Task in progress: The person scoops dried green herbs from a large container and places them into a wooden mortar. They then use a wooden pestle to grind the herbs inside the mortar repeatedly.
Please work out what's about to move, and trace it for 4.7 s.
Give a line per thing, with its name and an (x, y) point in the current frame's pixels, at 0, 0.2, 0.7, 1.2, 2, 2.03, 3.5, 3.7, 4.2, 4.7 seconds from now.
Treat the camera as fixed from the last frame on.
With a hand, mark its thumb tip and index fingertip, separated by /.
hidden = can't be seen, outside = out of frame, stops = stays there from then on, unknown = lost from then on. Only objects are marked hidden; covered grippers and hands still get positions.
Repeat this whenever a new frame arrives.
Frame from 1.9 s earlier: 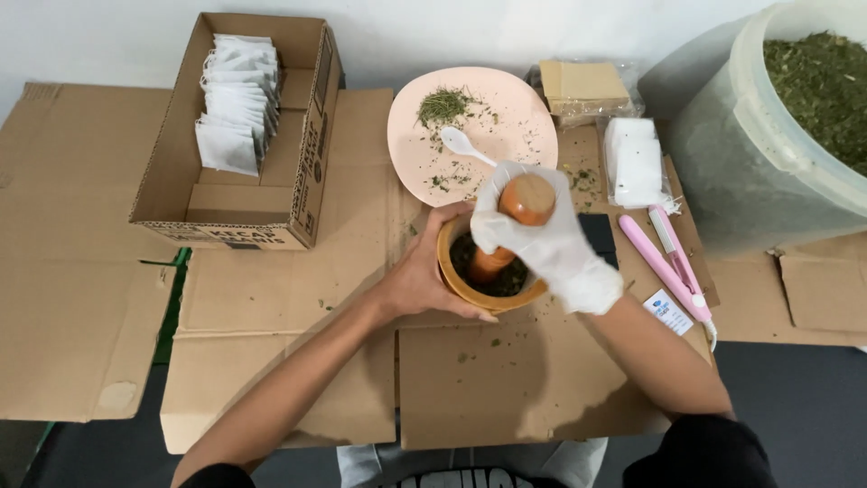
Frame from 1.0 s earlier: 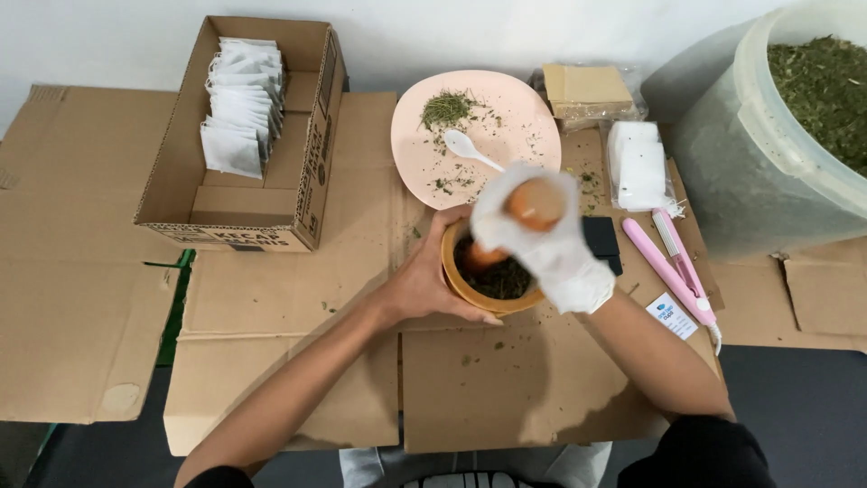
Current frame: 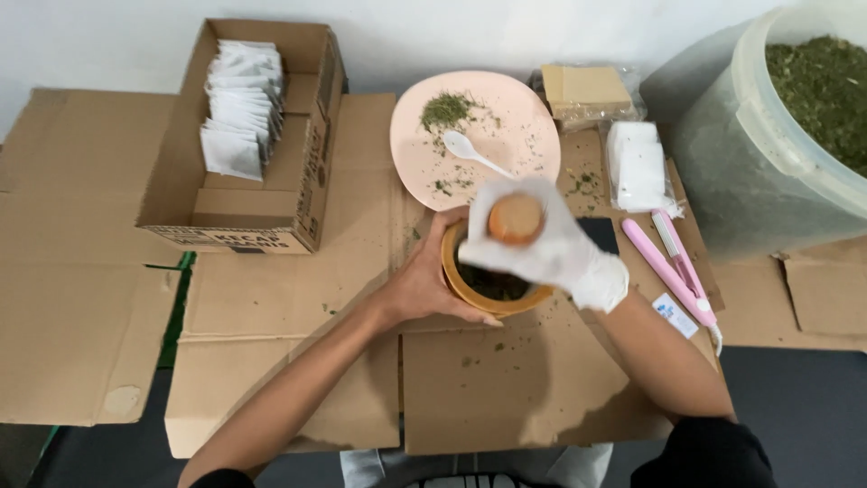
wooden pestle: (509, 230) (525, 217) (537, 217) (533, 232) (537, 223) (530, 222) (523, 230) (518, 240) (520, 231) (522, 215)
right hand: (464, 250)/(480, 240) (466, 236)/(482, 227) (525, 180)/(533, 207) (483, 235)/(493, 234) (489, 203)/(504, 206) (479, 205)/(494, 201) (464, 240)/(482, 228) (471, 231)/(484, 228) (472, 225)/(487, 224) (473, 224)/(484, 222)

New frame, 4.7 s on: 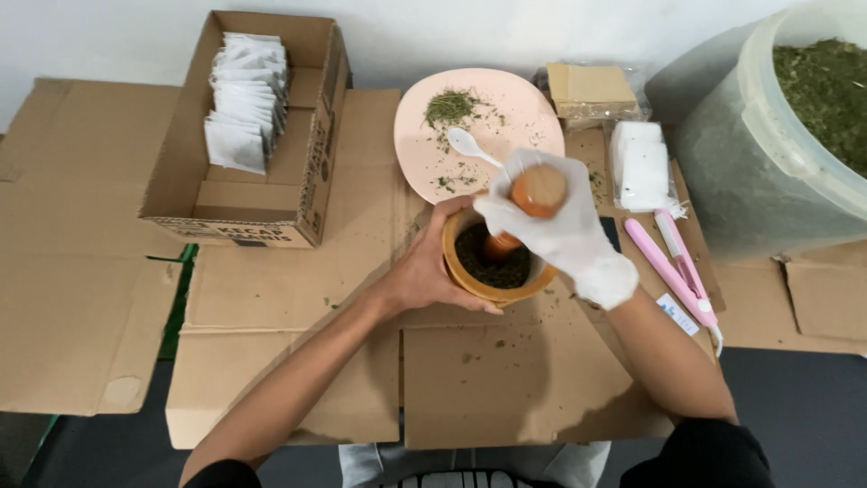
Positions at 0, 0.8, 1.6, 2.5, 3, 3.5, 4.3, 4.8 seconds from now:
wooden pestle: (526, 211) (537, 239) (549, 230) (549, 243) (541, 229) (537, 232) (533, 248) (512, 239)
right hand: (476, 219)/(487, 218) (481, 244)/(493, 239) (504, 239)/(520, 233) (510, 256)/(517, 244) (493, 280)/(498, 265) (495, 233)/(497, 235) (489, 244)/(491, 230) (460, 259)/(475, 249)

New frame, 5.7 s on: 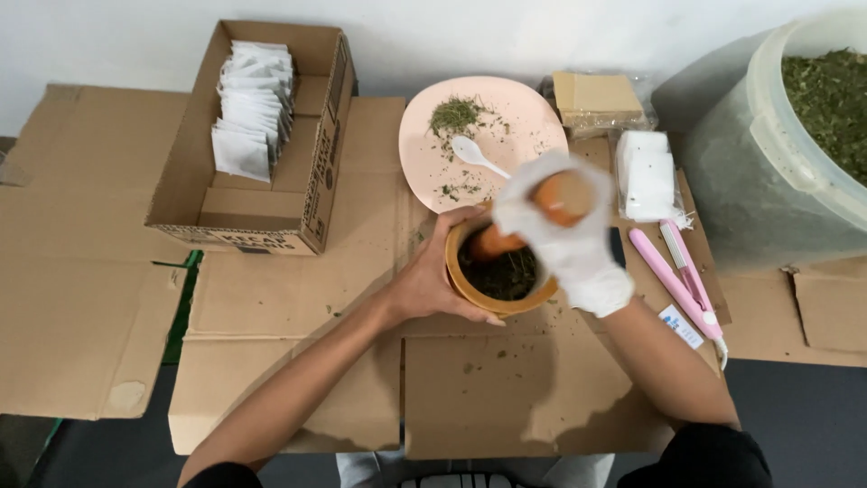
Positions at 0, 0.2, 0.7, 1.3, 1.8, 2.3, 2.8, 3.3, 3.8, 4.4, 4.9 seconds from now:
wooden pestle: (534, 217) (580, 232) (540, 236) (518, 238) (521, 234) (544, 249) (534, 222) (542, 229) (532, 266) (536, 254) (524, 238)
right hand: (480, 212)/(498, 213) (512, 249)/(532, 235) (474, 245)/(492, 228) (468, 252)/(478, 238) (474, 251)/(484, 242) (499, 248)/(489, 246) (474, 215)/(482, 220) (484, 223)/(502, 231) (478, 272)/(484, 261) (480, 274)/(500, 259) (476, 240)/(490, 231)

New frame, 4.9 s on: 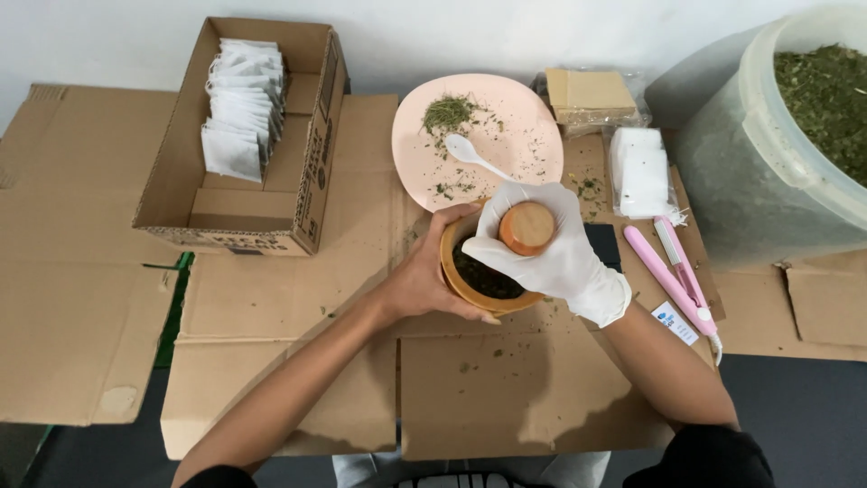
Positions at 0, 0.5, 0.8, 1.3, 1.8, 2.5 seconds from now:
wooden pestle: (519, 235) (510, 253) (503, 231) (524, 235) stops
right hand: (470, 237)/(484, 228) (461, 292)/(470, 262) (448, 234)/(468, 230) (483, 247)/(499, 243) (468, 255)/(485, 250) (465, 228)/(478, 218)

